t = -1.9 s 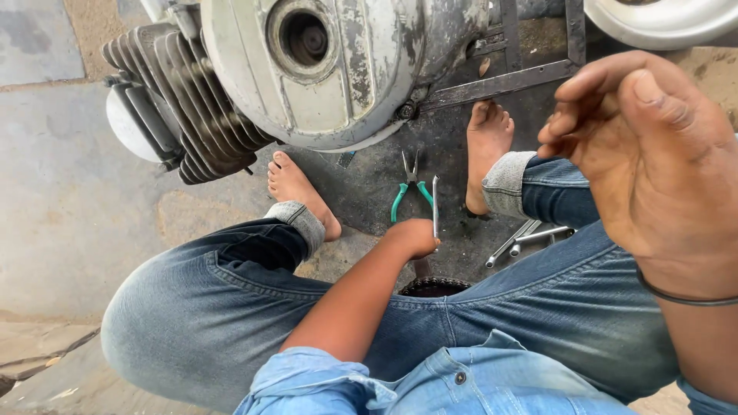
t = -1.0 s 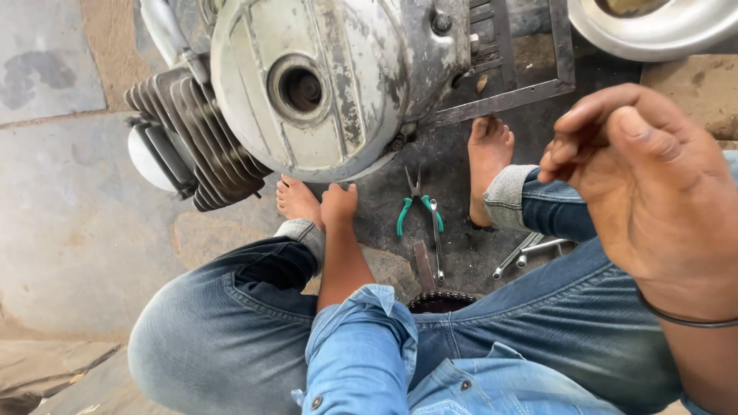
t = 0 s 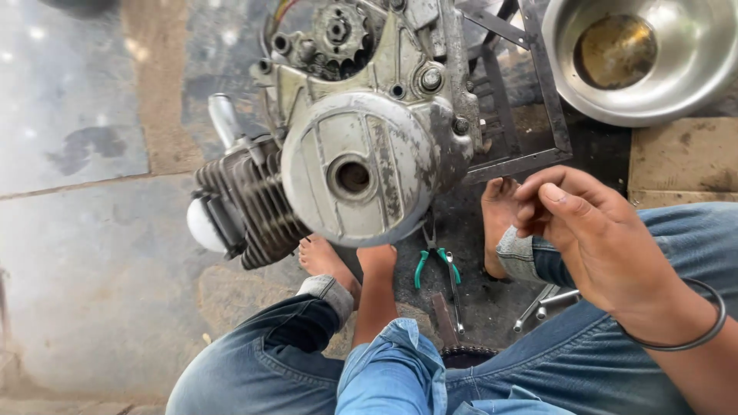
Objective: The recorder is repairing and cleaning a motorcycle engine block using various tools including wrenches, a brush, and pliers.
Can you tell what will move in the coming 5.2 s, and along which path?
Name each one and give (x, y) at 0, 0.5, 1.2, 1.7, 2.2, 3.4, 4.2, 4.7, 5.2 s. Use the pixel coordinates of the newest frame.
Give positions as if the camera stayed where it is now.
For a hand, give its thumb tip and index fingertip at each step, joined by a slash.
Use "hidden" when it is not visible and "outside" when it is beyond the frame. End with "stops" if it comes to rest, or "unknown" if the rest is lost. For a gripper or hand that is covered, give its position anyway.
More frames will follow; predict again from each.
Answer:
blue hacksaw blade: hidden (448, 314) (575, 155) (542, 182) (544, 180) (531, 190) (514, 140) (484, 153) (479, 133)
left hand: (389, 249)/(387, 244) (411, 321)/(411, 315) (433, 291)/(432, 266) (416, 276)/(413, 255) (413, 276)/(412, 252) (406, 271)/(403, 248) (403, 265)/(401, 244) (403, 272)/(400, 247) (398, 274)/(396, 252)
right hand: (550, 188)/(524, 197) (467, 341)/(448, 281) (610, 184)/(595, 150) (575, 206)/(536, 187) (566, 211)/(546, 180) (540, 214)/(528, 179) (522, 172)/(529, 123) (477, 213)/(507, 132) (479, 208)/(503, 120)

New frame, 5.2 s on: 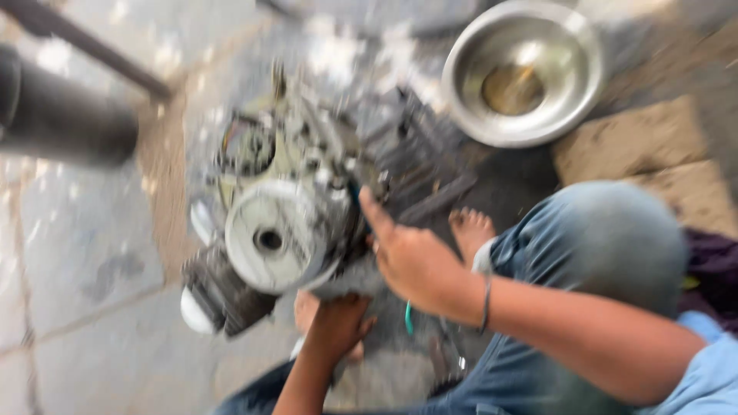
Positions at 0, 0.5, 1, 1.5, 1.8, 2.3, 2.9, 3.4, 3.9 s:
blue hacksaw blade: (361, 198) (358, 211) (359, 211) (362, 220) (389, 195) (361, 242) (270, 298) (276, 307) (276, 291)
left hand: (372, 322)/(368, 302) (371, 323)/(366, 304) (372, 329)/(364, 310) (375, 333)/(366, 317) (382, 336)/(371, 315) (383, 336)/(374, 316) (93, 362)/(84, 353) (132, 319)/(140, 313) (198, 287)/(194, 277)
right hand: (378, 249)/(373, 187) (374, 255)/(365, 193) (375, 249)/(371, 186) (377, 255)/(370, 195) (407, 223)/(387, 188) (380, 275)/(363, 239) (304, 334)/(283, 300) (300, 333)/(283, 302) (293, 307)/(278, 281)

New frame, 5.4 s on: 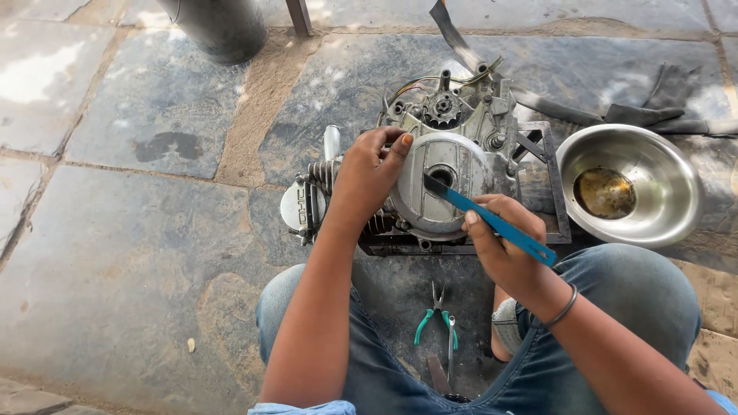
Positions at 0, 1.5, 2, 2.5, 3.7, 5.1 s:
blue hacksaw blade: (489, 218) (470, 223) (480, 236) (472, 234) (535, 190) (576, 242)
left hand: (412, 137)/(400, 135) (384, 144)/(374, 144) (387, 154)/(375, 151) (406, 172)/(390, 153) (421, 195)/(417, 165) (423, 189)/(416, 165)
right hand: (467, 215)/(475, 217) (458, 211)/(466, 210) (480, 235)/(473, 218) (480, 236)/(471, 219) (522, 189)/(519, 195) (562, 224)/(564, 229)

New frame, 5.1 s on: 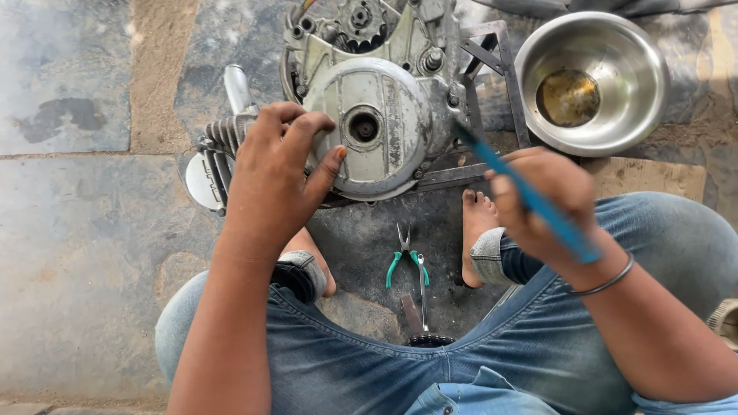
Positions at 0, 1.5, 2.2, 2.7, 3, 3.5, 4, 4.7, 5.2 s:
blue hacksaw blade: (526, 191) (404, 267) (427, 262) (438, 260) (434, 259) (416, 271) (397, 291) (437, 268) (389, 271)
left hand: (341, 153)/(325, 123) (333, 162)/(318, 134) (337, 171)/(320, 130) (335, 170)/(314, 132) (332, 168)/(313, 132) (337, 169)/(318, 135) (336, 174)/(318, 136) (323, 169)/(305, 136) (265, 142)/(241, 123)
right hand: (508, 172)/(511, 177) (398, 252)/(385, 249) (410, 246)/(400, 237) (416, 248)/(406, 232) (414, 252)/(407, 233) (407, 260)/(392, 241) (392, 260)/(376, 253) (404, 275)/(395, 248) (395, 278)/(373, 256)

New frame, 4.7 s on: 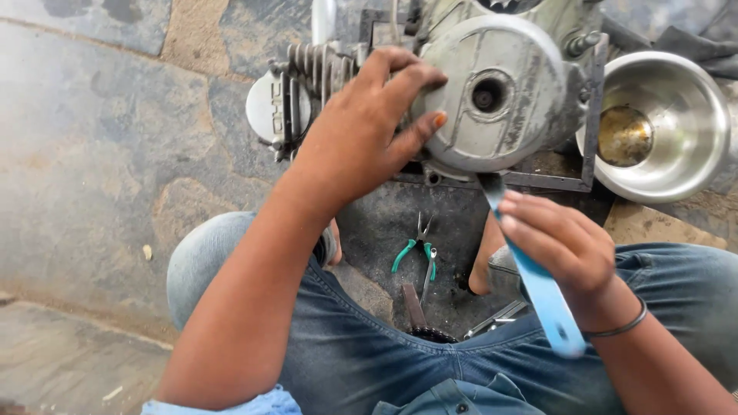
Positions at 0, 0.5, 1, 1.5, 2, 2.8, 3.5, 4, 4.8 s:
blue hacksaw blade: (530, 265) (451, 254) (437, 234) (441, 237) (387, 164) (359, 190) (352, 163) (350, 181) (349, 183)
left hand: (438, 121)/(434, 76) (381, 70)/(363, 39) (305, 48)/(294, 36) (277, 37)/(267, 22) (280, 33)/(263, 25) (318, 60)/(297, 37) (332, 77)/(312, 59) (336, 77)/(318, 57) (321, 34)/(299, 32)
right hand: (482, 262)/(490, 231) (453, 263)/(440, 233) (459, 237)/(431, 215) (438, 244)/(425, 226) (382, 174)/(385, 128) (348, 192)/(346, 179) (344, 162)/(342, 167) (336, 178)/(332, 188) (329, 200)/(327, 192)

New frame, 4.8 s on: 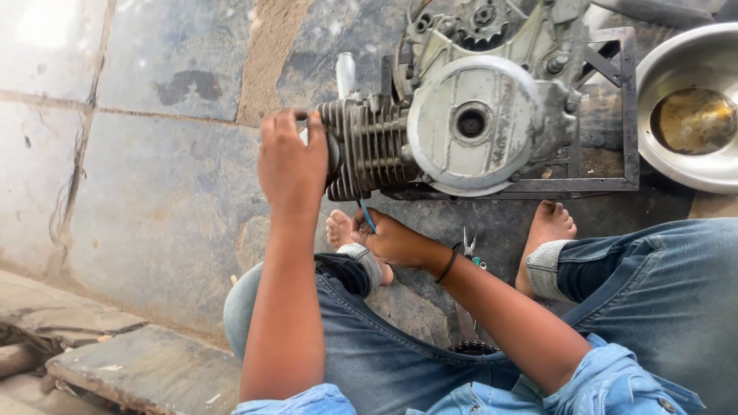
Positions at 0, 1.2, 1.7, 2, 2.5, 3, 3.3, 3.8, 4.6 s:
blue hacksaw blade: (368, 218) (386, 233) (379, 231) (372, 246) (356, 225) (346, 232) (352, 223) stops
left hand: (314, 117)/(301, 117) (195, 166)/(205, 171) (149, 200)/(164, 197) (133, 180)/(146, 180) (233, 141)/(233, 135) (246, 139)/(243, 132) (236, 142)/(234, 135) (240, 125)/(238, 120) (245, 141)/(240, 141)
right hand: (352, 235)/(351, 228) (365, 213)/(366, 218) (362, 209)/(363, 215) (358, 222)/(360, 220) (343, 229)/(349, 227) (337, 235)/(345, 243) (347, 227)/(350, 240) (342, 221)/(342, 245) (350, 220)/(356, 242)

